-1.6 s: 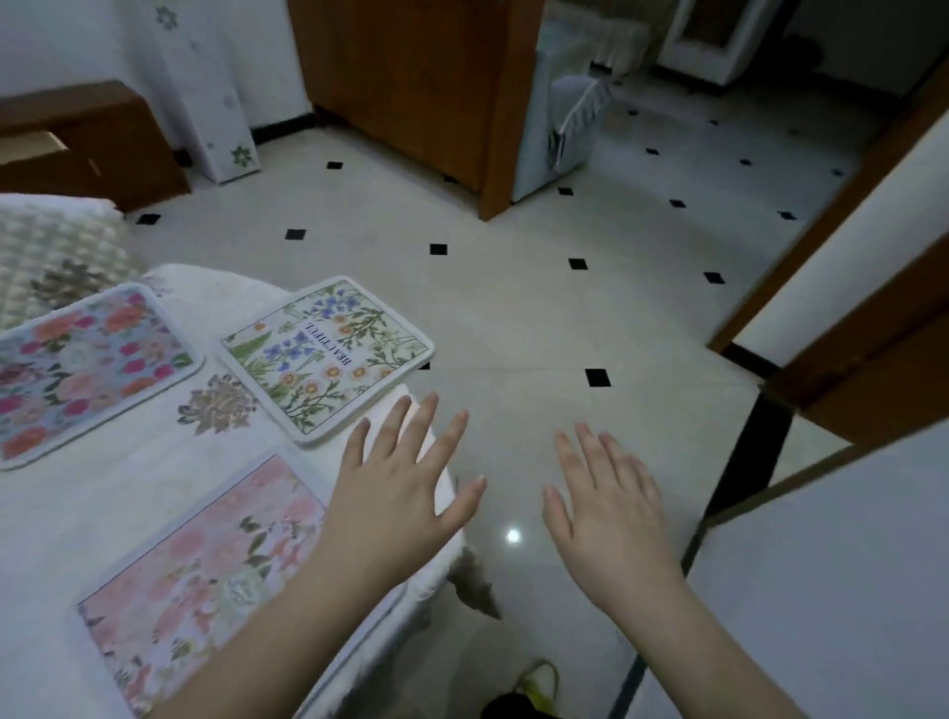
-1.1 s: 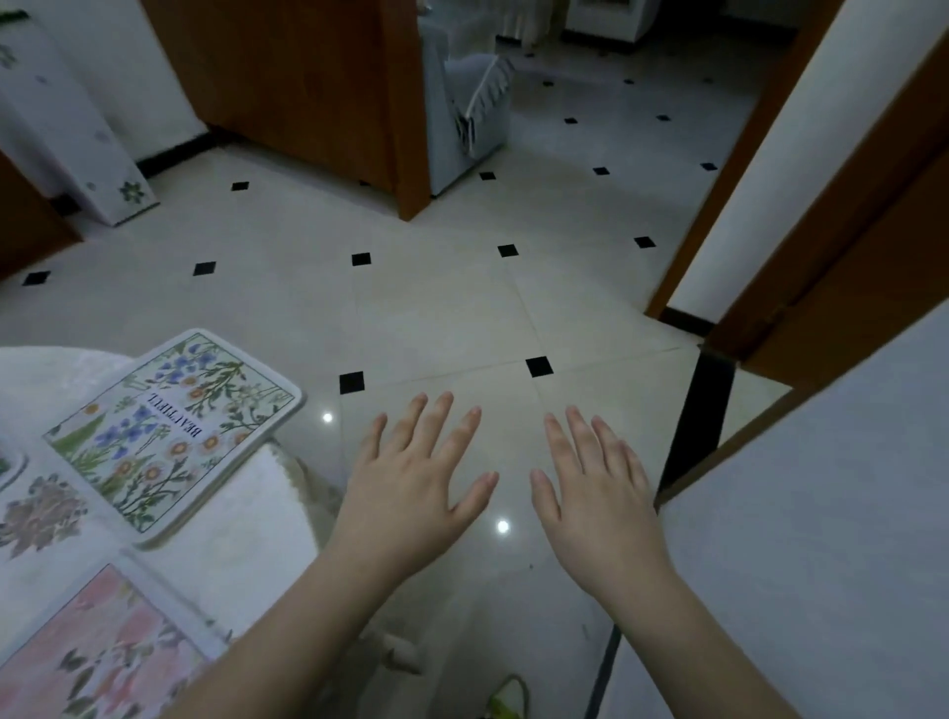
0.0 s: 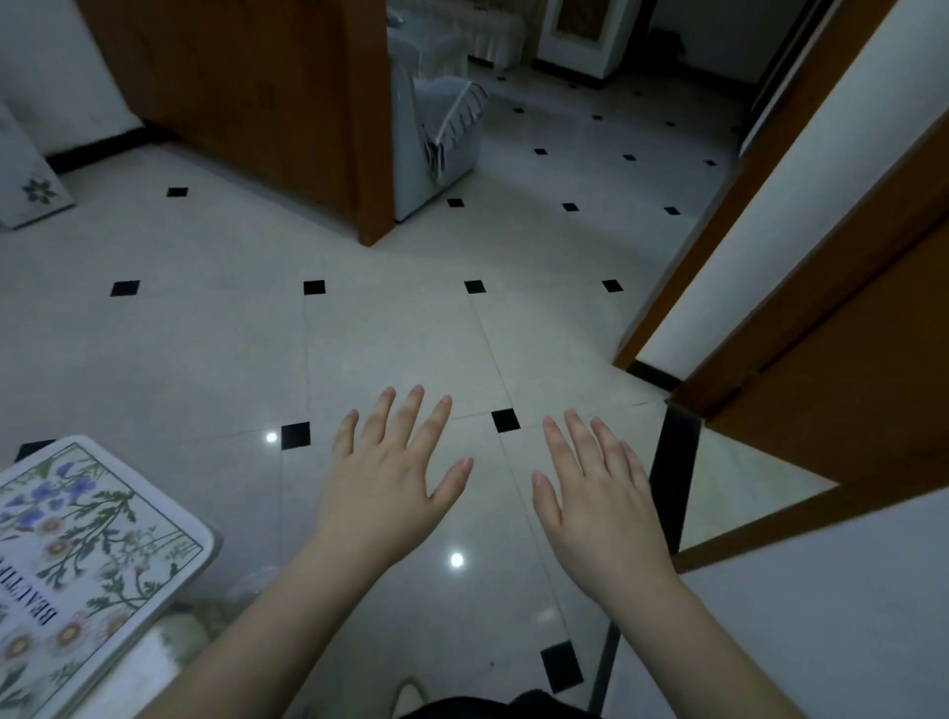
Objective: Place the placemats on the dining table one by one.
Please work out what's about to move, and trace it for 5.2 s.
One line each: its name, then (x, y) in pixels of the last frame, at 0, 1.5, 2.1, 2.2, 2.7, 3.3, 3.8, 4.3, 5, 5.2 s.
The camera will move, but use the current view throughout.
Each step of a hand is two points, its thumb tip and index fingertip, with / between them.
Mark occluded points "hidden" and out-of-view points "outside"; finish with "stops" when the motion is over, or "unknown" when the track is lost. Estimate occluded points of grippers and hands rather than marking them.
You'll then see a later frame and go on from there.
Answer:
white floral placemat with BEAUTIFUL text: (52, 586) (52, 586) (52, 586) (52, 586) (52, 586) (52, 586) (52, 586) (52, 586) (29, 571) (11, 558)
left hand: (464, 456)/(442, 399) (99, 387)/(40, 402) outside outside outside (60, 604)/outside (106, 601)/(83, 651) (151, 597)/(98, 657) (133, 585)/(5, 647) (81, 598)/outside
right hand: (540, 473)/(550, 418) (152, 322)/(139, 308) outside outside outside (10, 542)/outside (22, 525)/outside (2, 513)/outside (18, 500)/outside outside

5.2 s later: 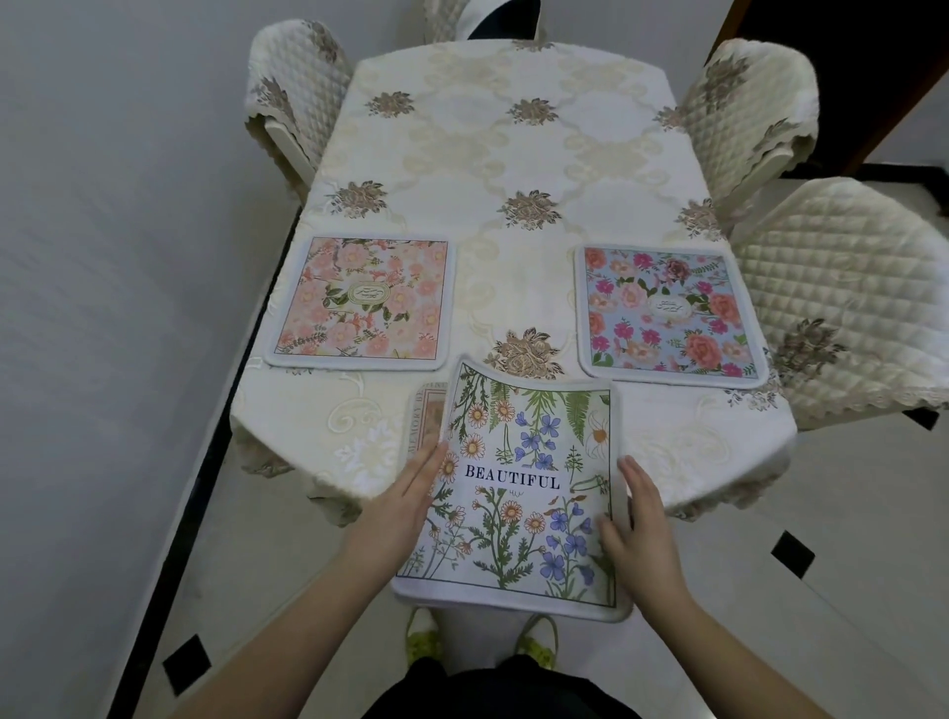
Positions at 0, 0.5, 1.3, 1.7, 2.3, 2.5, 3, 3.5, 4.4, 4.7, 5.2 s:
white floral placemat with BEAUTIFUL text: (513, 488) (506, 488) (479, 330) (476, 274) (497, 299) (530, 319) (488, 383) (158, 498) outside outside outside
left hand: (432, 494)/(442, 436) (421, 473)/(402, 425) (339, 294)/(330, 232) (315, 222)/(308, 159) (321, 240)/(320, 172) (346, 264)/(344, 199) (301, 375)/(268, 301) outside outside outside outside
right hand: (603, 518)/(618, 462) (589, 502)/(612, 455) (621, 354)/(660, 297) (640, 324)/(676, 254) (682, 351)/(727, 272) (715, 375)/(756, 292) (667, 387)/(684, 302) (363, 434)/(356, 338) outside outside outside

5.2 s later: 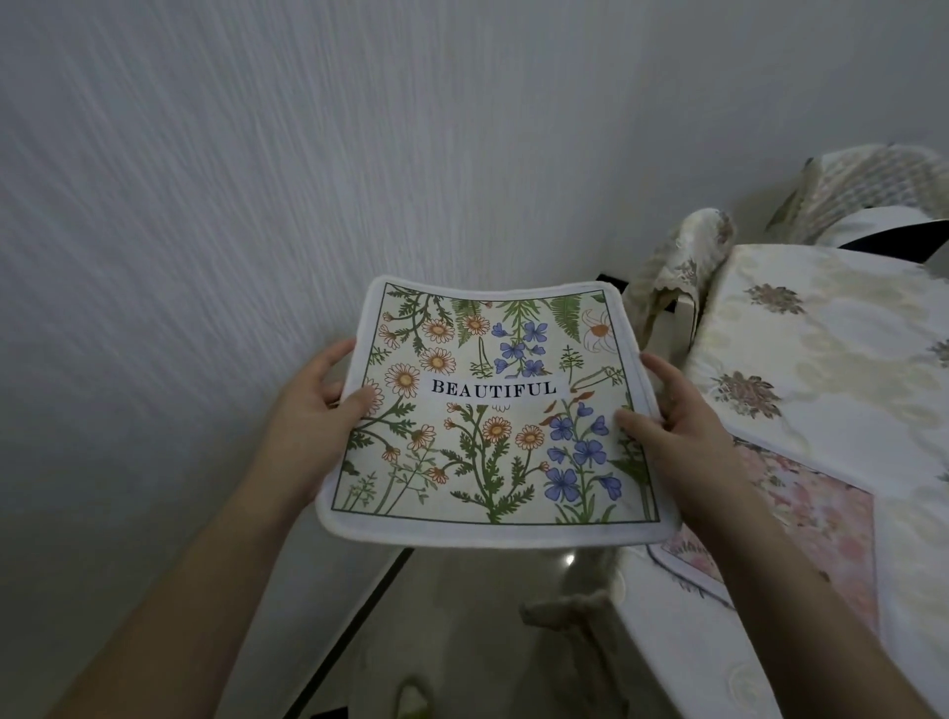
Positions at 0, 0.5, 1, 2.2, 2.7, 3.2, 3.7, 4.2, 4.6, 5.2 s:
white floral placemat with BEAUTIFUL text: (495, 403) (493, 311) (580, 276) (660, 177) (731, 178) (820, 200) (826, 248) (790, 321) (782, 339) (781, 335)
left hand: (375, 390)/(359, 339) (405, 281)/(400, 240) (509, 243)/(509, 213) (608, 155)/(613, 138) (682, 154)/(689, 138) (781, 166)/(799, 151) (818, 212)/(835, 208) (794, 285)/(804, 288) (785, 301)/(796, 304) (789, 299)/(797, 300)
right hand: (617, 416)/(636, 355) (592, 340)/(621, 297) (665, 306)/(695, 275) (720, 197)/(749, 176) (788, 203)/(820, 185) (867, 234)/(914, 222) (829, 278)/(873, 285) (771, 349)/(788, 362) (765, 373)/(780, 378) (766, 368)/(777, 381)

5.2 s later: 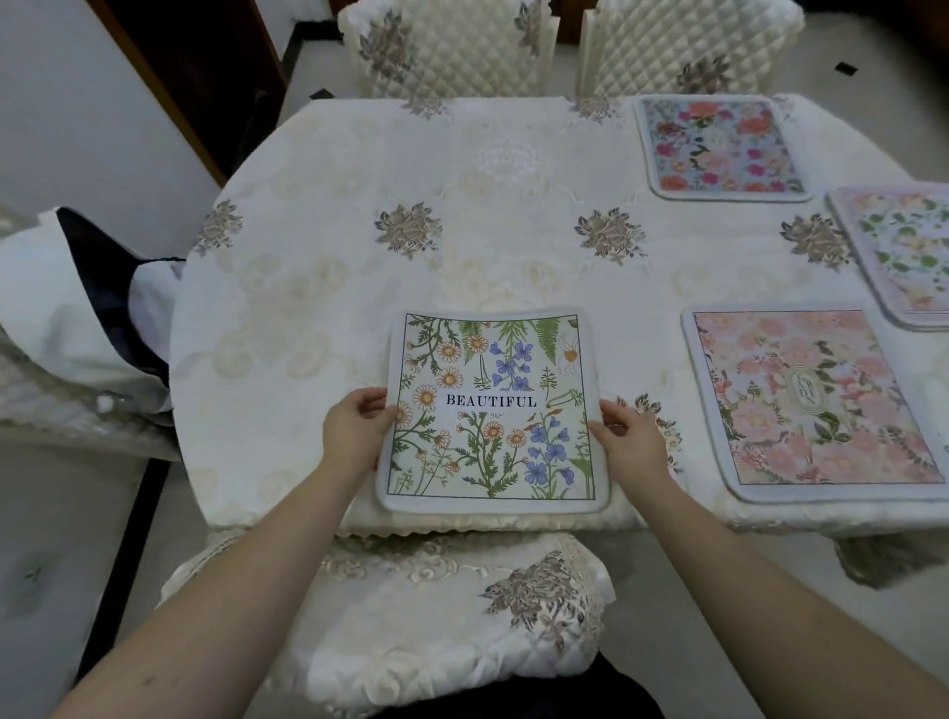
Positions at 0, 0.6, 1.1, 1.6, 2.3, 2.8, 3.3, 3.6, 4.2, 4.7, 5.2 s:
left hand: (397, 407)/(387, 396) (400, 416)/(391, 402) (459, 445)/(457, 408) (465, 491)/(466, 438) (445, 429)/(447, 398) (458, 410)/(450, 369) (409, 400)/(411, 375) (462, 353)/(461, 331) (465, 344)/(457, 307) (414, 355)/(403, 318) (462, 417)/(446, 376)
right hand: (590, 421)/(593, 405) (599, 435)/(593, 416) (512, 453)/(512, 413) (496, 494)/(501, 429) (516, 423)/(514, 389) (516, 394)/(522, 357) (552, 381)/(562, 352) (496, 340)/(497, 312) (499, 345)/(510, 309) (572, 349)/(584, 319) (498, 421)/(506, 386)

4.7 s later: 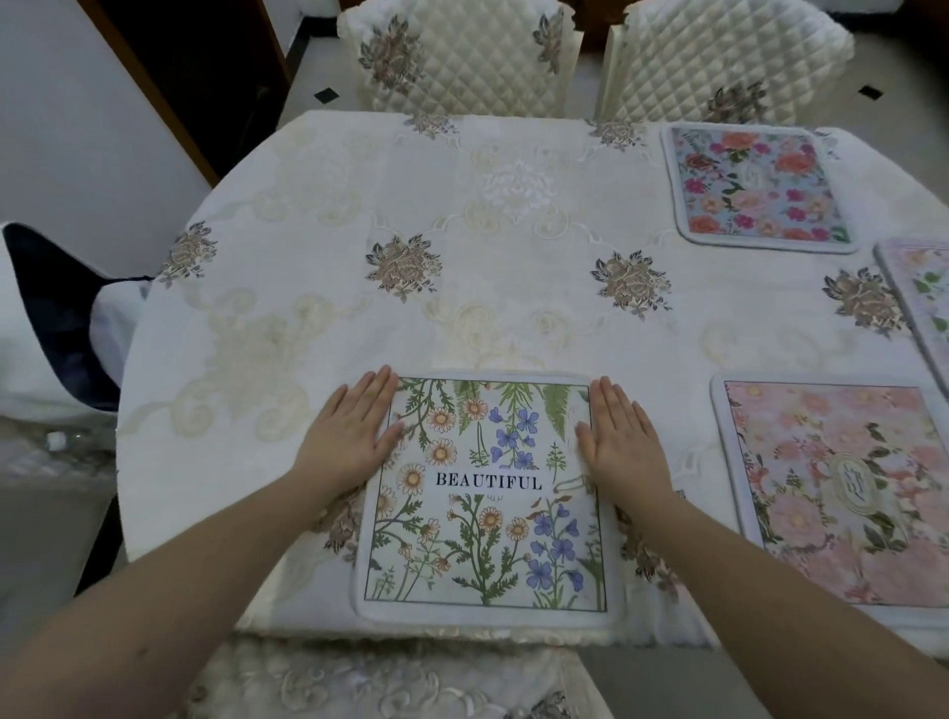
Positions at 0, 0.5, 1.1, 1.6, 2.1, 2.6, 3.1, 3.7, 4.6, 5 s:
left hand: (401, 420)/(391, 372) (453, 500)/(437, 446) (421, 556)/(413, 488) (442, 605)/(414, 527) outside/(307, 475) (538, 650)/(520, 480) outside/(944, 608) outside unknown
right hand: (584, 421)/(599, 382) (495, 504)/(506, 458) (561, 540)/(576, 487) (554, 575)/(572, 519) outside/(484, 510) outside/(694, 599) outside unknown

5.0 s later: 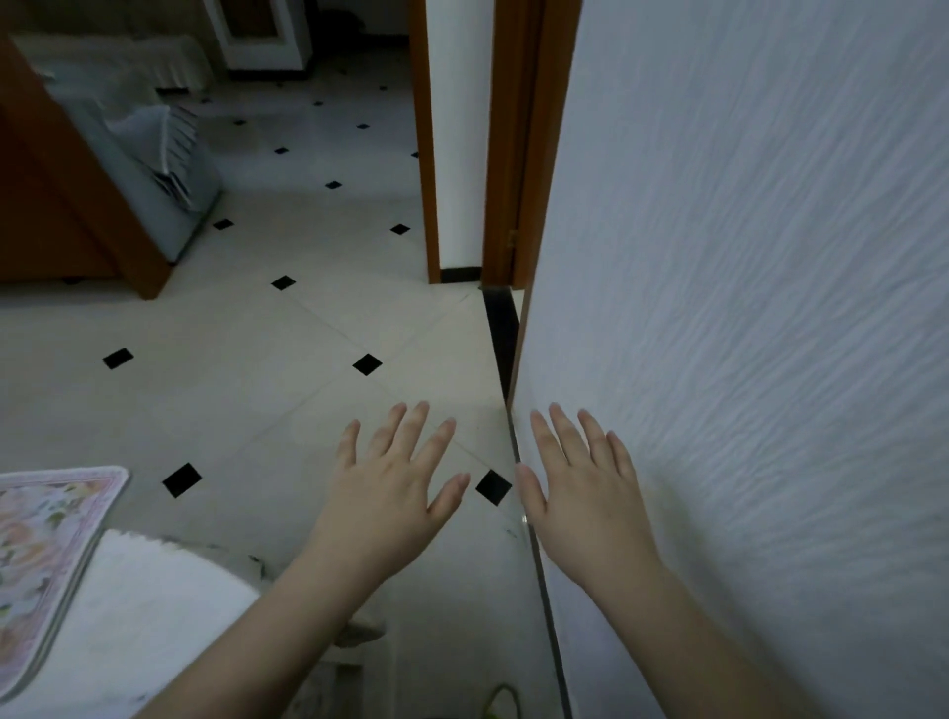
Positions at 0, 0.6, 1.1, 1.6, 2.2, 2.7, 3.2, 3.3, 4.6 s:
left hand: (466, 470)/(451, 416) (397, 352)/(376, 334) (330, 262)/(322, 248) (292, 208)/(272, 216) (148, 212)/(113, 228) outside outside outside outside
right hand: (524, 465)/(537, 422) (448, 348)/(459, 330) (383, 274)/(403, 272) (344, 195)/(343, 195) (205, 188)/(189, 196) (16, 260)/(14, 266) outside outside outside

